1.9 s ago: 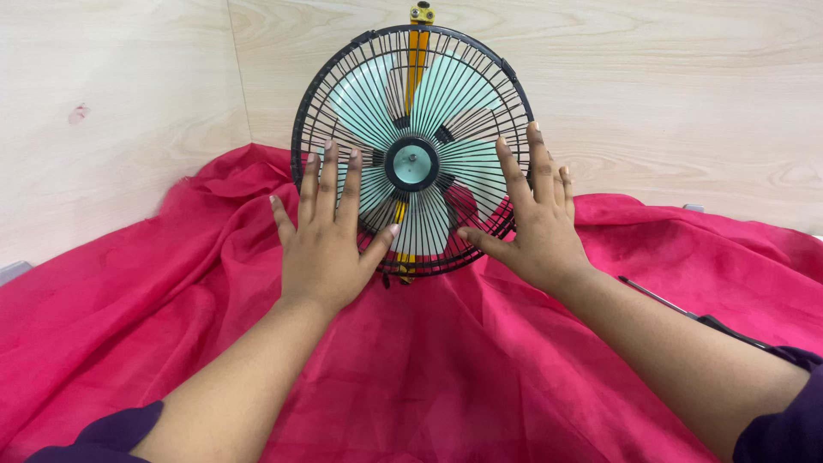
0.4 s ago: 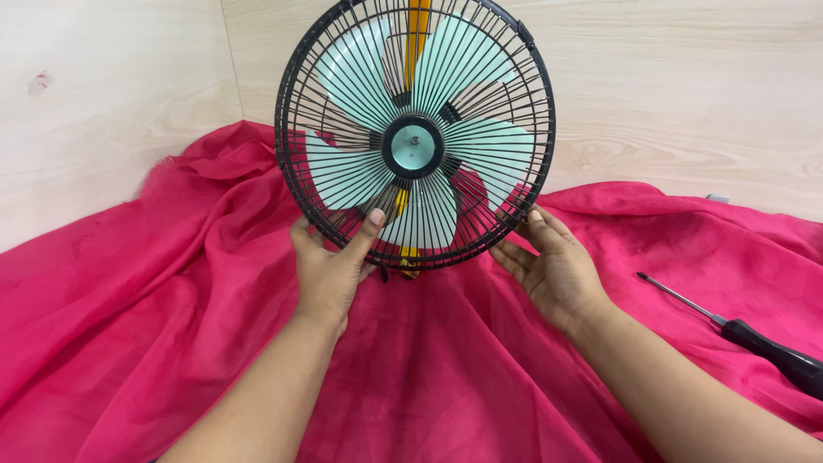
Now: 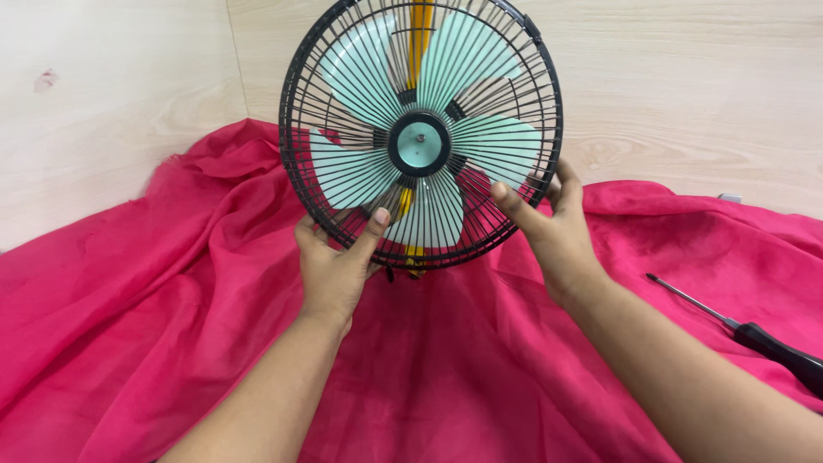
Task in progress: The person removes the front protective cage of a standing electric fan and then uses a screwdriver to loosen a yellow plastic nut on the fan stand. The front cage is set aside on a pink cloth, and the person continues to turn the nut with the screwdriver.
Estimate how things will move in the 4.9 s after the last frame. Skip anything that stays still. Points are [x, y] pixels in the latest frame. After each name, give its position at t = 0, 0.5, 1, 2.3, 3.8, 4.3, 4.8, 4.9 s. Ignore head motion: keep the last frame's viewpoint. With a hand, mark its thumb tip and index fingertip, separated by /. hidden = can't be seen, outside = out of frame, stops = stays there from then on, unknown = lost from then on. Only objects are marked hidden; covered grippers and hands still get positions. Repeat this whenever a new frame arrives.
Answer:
left hand: [383, 213]/[329, 209] [279, 136]/[302, 137] [280, 154]/[295, 156] outside/[358, 4] [325, 43]/[293, 62] [355, 201]/[318, 208] [368, 218]/[326, 225] [369, 219]/[328, 225]
right hand: [500, 185]/[551, 155] [491, 182]/[530, 173] [490, 183]/[527, 166] [489, 177]/[528, 169] [488, 184]/[525, 170] [488, 188]/[528, 177] stops

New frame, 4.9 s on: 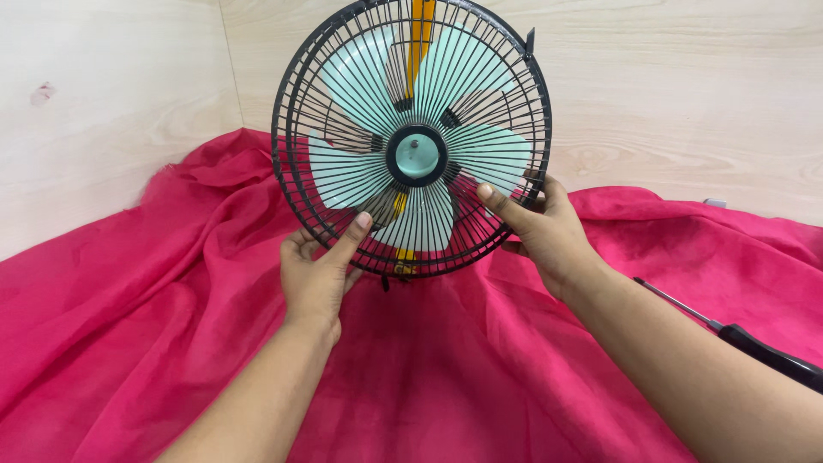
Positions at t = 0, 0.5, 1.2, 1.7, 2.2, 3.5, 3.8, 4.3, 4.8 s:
black wire front fan cage: [414, 148] [427, 145] [471, 130] [657, 106] [724, 125] [599, 221] [599, 229] [600, 235] [597, 244]
left hand: [363, 222]/[323, 227] [296, 205]/[321, 200] [286, 211]/[318, 205] [277, 208]/[320, 202] [268, 211]/[321, 201] [274, 209]/[323, 201] [272, 212]/[323, 205] [276, 211]/[324, 203] [284, 212]/[324, 204]
right hand: [486, 188]/[525, 176] [496, 194]/[535, 187] [553, 180]/[532, 189] [701, 177]/[621, 192] [771, 203]/[690, 204] [604, 263]/[618, 244] [602, 277]/[618, 256] [626, 284]/[604, 254] [652, 298]/[673, 219]

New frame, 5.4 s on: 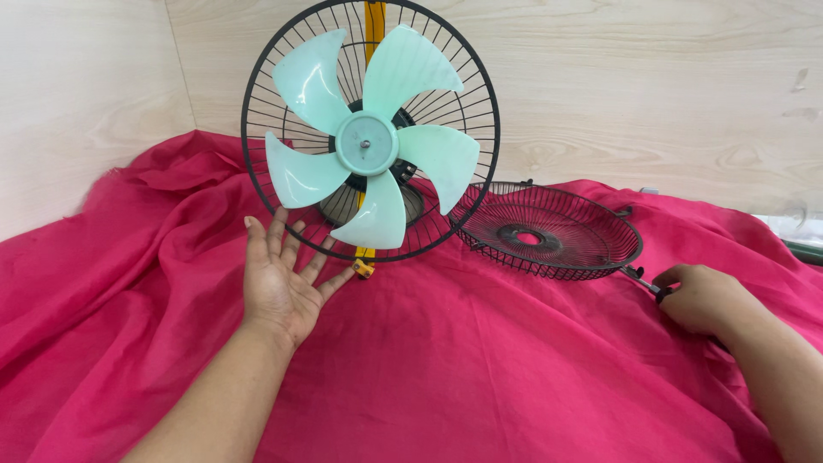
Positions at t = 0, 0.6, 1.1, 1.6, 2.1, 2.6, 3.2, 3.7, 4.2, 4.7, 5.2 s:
black-handled screwdriver: [667, 296] [624, 223] [532, 250] [496, 214] [404, 260] [411, 295] [436, 316] [439, 316] [450, 301] [452, 304] [443, 306]
left hand: [246, 215]/[283, 208] [323, 228]/[303, 228] [344, 232]/[342, 253] [331, 243]/[340, 245] [332, 246]/[345, 249] [335, 246]/[359, 251] [346, 245]/[358, 243] stops
right hand: [671, 302]/[662, 282] [613, 228]/[603, 205] [514, 248]/[510, 232] [476, 231]/[482, 207] [401, 289]/[397, 272] [408, 287]/[410, 296] [451, 307]/[436, 334] [440, 303]/[425, 339] [463, 292]/[443, 303] [458, 286]/[448, 311] [459, 300]/[452, 321]

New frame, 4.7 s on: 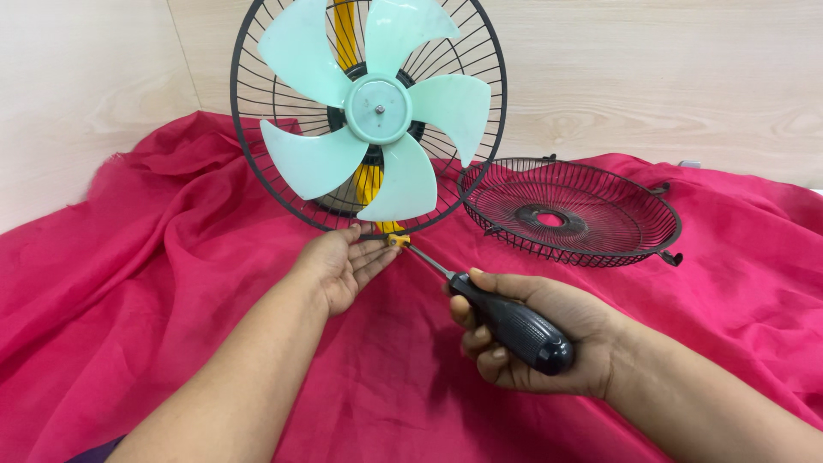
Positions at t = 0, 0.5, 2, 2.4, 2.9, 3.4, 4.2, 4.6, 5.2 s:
right hand: [476, 273]/[466, 300] [479, 287]/[471, 310] [468, 291]/[458, 303] [486, 280]/[465, 291] [483, 293]/[449, 282] [477, 284]/[459, 306] [483, 284]/[445, 296] [470, 281]/[446, 309] [491, 282]/[464, 290]

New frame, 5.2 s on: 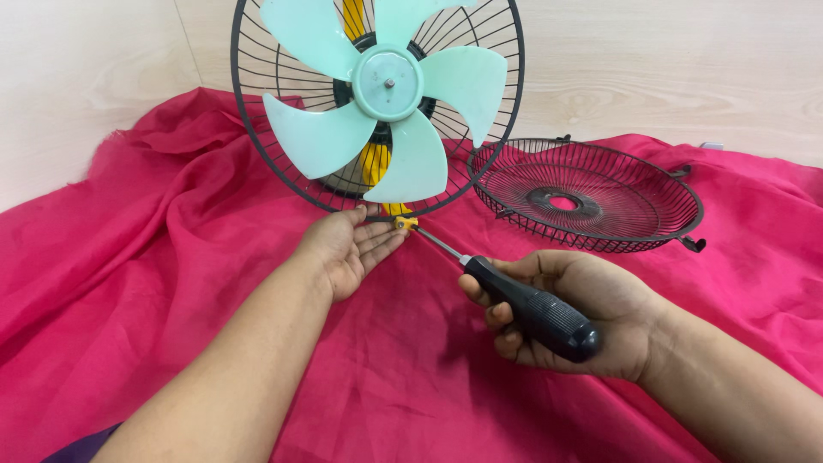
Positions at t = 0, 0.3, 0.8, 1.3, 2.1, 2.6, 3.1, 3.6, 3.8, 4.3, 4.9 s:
right hand: [503, 269]/[475, 277] [492, 268]/[469, 280] [504, 267]/[480, 287] [490, 268]/[474, 297] [482, 267]/[476, 300] [497, 274]/[475, 290] [490, 266]/[475, 299] [488, 266]/[478, 297] [496, 264]/[474, 294] [495, 267]/[480, 293] [505, 264]/[473, 290]

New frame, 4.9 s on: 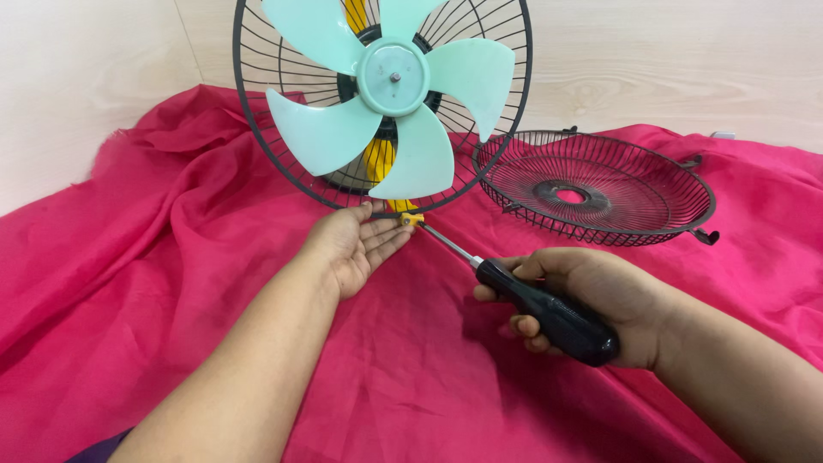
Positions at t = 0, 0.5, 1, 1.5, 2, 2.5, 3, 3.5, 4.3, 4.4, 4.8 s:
black-handled screwdriver: [511, 286] [517, 275] [513, 268] [510, 282] [515, 280] [499, 288] [509, 276] [510, 279] [508, 282] [506, 281] [495, 291]
right hand: [513, 263]/[480, 288] [523, 254]/[499, 285] [517, 245]/[486, 280] [527, 263]/[489, 265] [509, 263]/[493, 281] [503, 268]/[479, 274] [523, 262]/[485, 255] [507, 251]/[483, 289] [500, 266]/[483, 281] [498, 261]/[477, 285] [503, 271]/[474, 269]

